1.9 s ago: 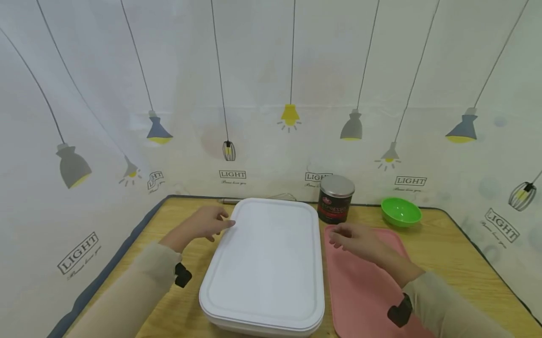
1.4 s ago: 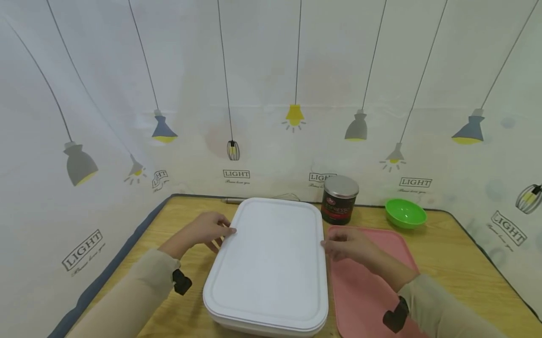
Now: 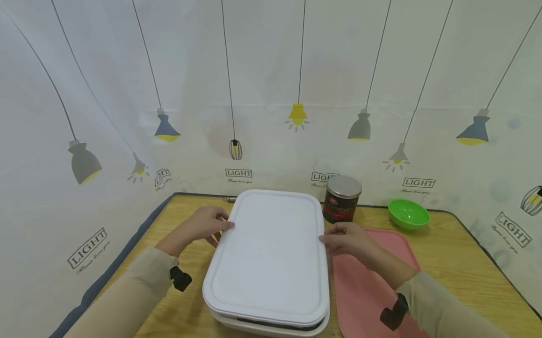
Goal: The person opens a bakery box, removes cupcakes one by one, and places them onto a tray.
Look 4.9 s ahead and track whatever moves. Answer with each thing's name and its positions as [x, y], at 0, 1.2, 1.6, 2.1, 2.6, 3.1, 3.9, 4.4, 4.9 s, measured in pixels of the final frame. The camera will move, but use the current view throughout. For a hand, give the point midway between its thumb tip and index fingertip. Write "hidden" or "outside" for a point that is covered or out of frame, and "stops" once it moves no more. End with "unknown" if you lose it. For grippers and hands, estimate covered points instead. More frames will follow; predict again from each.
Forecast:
white plastic box lid: [271, 251] [216, 236] [197, 236] [186, 238] [178, 260] [174, 257] stops
left hand: [236, 221] [188, 212] [170, 214] [159, 217] [158, 233] [160, 230] [232, 206] [251, 204] [248, 205]
right hand: [320, 234] [267, 221] [248, 221] [234, 223] [230, 225] [261, 208] [297, 224] [297, 230] [296, 237]

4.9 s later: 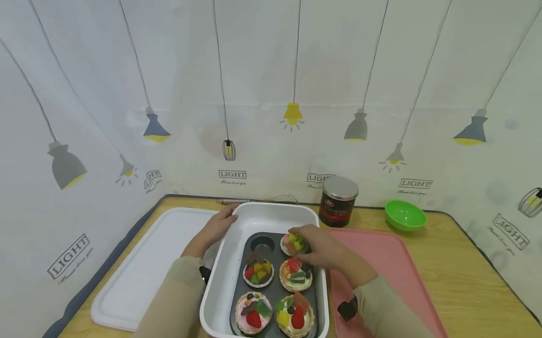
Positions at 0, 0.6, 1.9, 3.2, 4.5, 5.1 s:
small cupcake with yellow and orange fruit topping: [293, 245] [295, 245] [296, 241] [316, 231] [348, 238] [347, 239]
right hand: [291, 241] [290, 243] [290, 239] [312, 227] [339, 232] [340, 232]

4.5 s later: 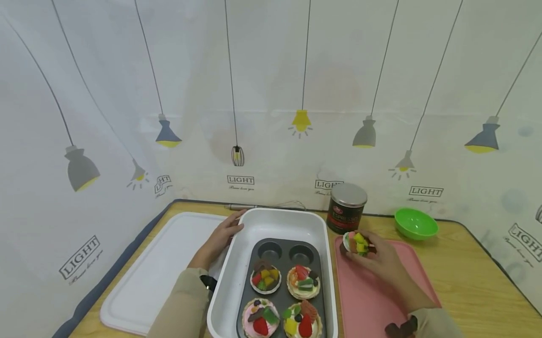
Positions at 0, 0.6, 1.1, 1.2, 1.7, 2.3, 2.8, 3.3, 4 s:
right hand: [348, 239] [348, 238] [347, 238] [347, 239] [346, 239] [346, 229] [280, 257] [268, 272] [264, 272]

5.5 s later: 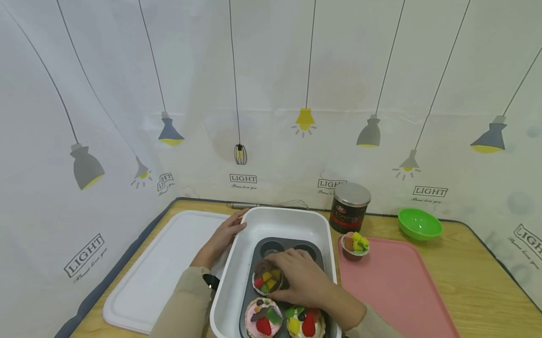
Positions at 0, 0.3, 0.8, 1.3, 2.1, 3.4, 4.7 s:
small chocolate cupcake with mixed fruit: [268, 279] [268, 279] [268, 279] [267, 279] [272, 268] [336, 239] [389, 242]
right hand: [267, 271] [267, 271] [266, 272] [266, 271] [271, 261] [332, 235] [381, 234]

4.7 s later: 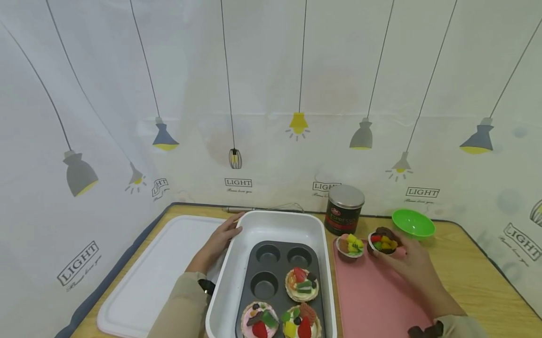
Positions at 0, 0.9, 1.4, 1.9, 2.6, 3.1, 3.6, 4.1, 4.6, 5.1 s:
right hand: [375, 235] [376, 240] [375, 243] [373, 241] [372, 240] [374, 239] [374, 239] [363, 231] [311, 262] [298, 277]

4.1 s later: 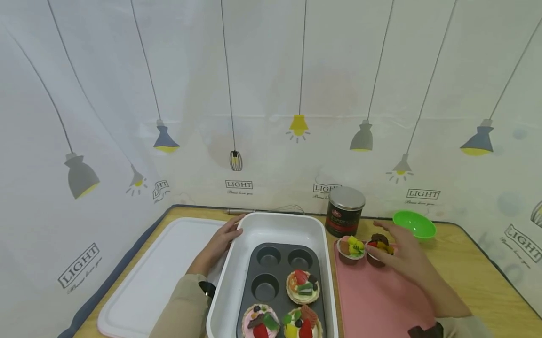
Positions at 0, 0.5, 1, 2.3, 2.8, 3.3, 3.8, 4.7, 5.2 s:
right hand: [364, 232] [312, 264] [299, 279] stops

